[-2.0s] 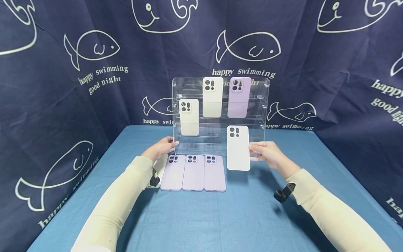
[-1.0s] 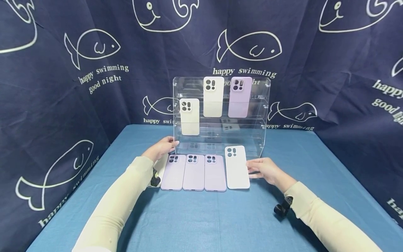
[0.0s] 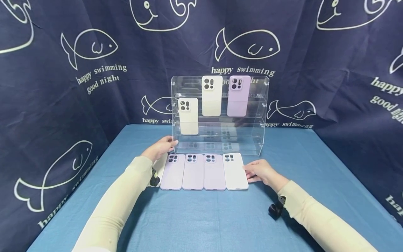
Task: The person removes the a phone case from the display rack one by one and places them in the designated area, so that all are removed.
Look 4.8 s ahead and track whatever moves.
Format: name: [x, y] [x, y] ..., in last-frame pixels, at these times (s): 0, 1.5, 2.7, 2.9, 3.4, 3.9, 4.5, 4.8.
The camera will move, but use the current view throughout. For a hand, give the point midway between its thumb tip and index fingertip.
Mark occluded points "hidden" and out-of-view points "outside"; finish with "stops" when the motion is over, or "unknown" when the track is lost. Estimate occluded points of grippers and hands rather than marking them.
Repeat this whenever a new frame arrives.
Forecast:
right hand: [247, 170] [244, 171] [244, 170] [244, 169] [243, 160] [238, 150] [230, 139] [227, 134]

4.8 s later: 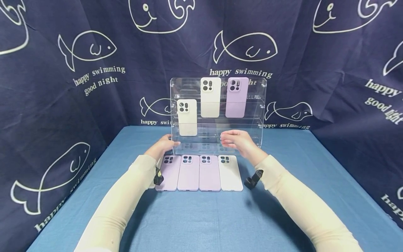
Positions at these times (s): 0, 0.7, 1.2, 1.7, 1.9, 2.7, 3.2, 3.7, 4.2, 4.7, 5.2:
white phone case: [187, 118] [187, 118] [187, 118] [187, 118] [187, 118] [187, 117] [187, 117] [187, 116] [188, 112] [190, 104] [193, 101]
right hand: [226, 135] [216, 122] [211, 114] [205, 111] [203, 111] [198, 115] [198, 114] [199, 112] [200, 110] [203, 103] [207, 99]

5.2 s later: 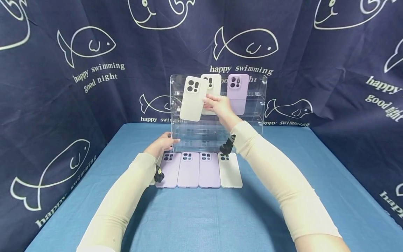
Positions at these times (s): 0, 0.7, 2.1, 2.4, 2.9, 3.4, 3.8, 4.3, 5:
white phone case: [193, 99] [205, 105] [219, 115] [225, 120] [233, 129] [239, 139] [245, 147] [250, 157] [253, 164]
right hand: [207, 97] [219, 103] [233, 111] [239, 115] [247, 124] [253, 134] [258, 142] [261, 153] [264, 160]

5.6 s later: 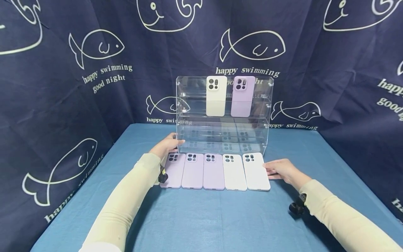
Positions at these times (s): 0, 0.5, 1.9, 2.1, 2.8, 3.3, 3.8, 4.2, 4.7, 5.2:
right hand: [267, 167] [267, 168] [265, 168] [266, 168] [268, 162] [270, 152] [270, 140] [271, 132] [271, 119] [267, 108]

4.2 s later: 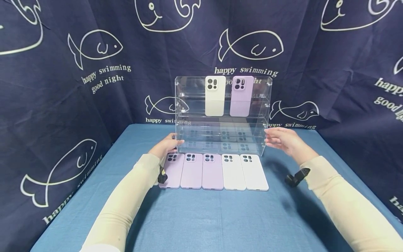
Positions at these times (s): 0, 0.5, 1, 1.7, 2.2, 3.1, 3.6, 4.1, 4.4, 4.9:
purple phone case: [242, 96] [242, 96] [242, 96] [242, 96] [242, 96] [241, 96] [241, 96] [240, 96] [241, 94] [241, 87]
right hand: [270, 132] [270, 118] [266, 107] [260, 92] [259, 86] [254, 92] [254, 94] [253, 94] [253, 93] [255, 85]

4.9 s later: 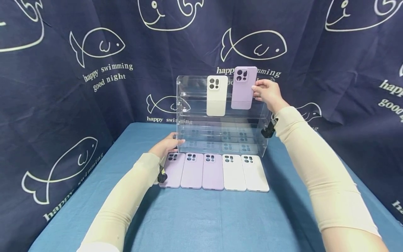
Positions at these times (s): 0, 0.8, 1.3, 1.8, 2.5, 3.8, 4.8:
purple phone case: [244, 87] [252, 75] [255, 81] [264, 89] [270, 111] [279, 151] [279, 170]
right hand: [257, 86] [266, 74] [271, 78] [278, 85] [284, 106] [292, 146] [290, 166]

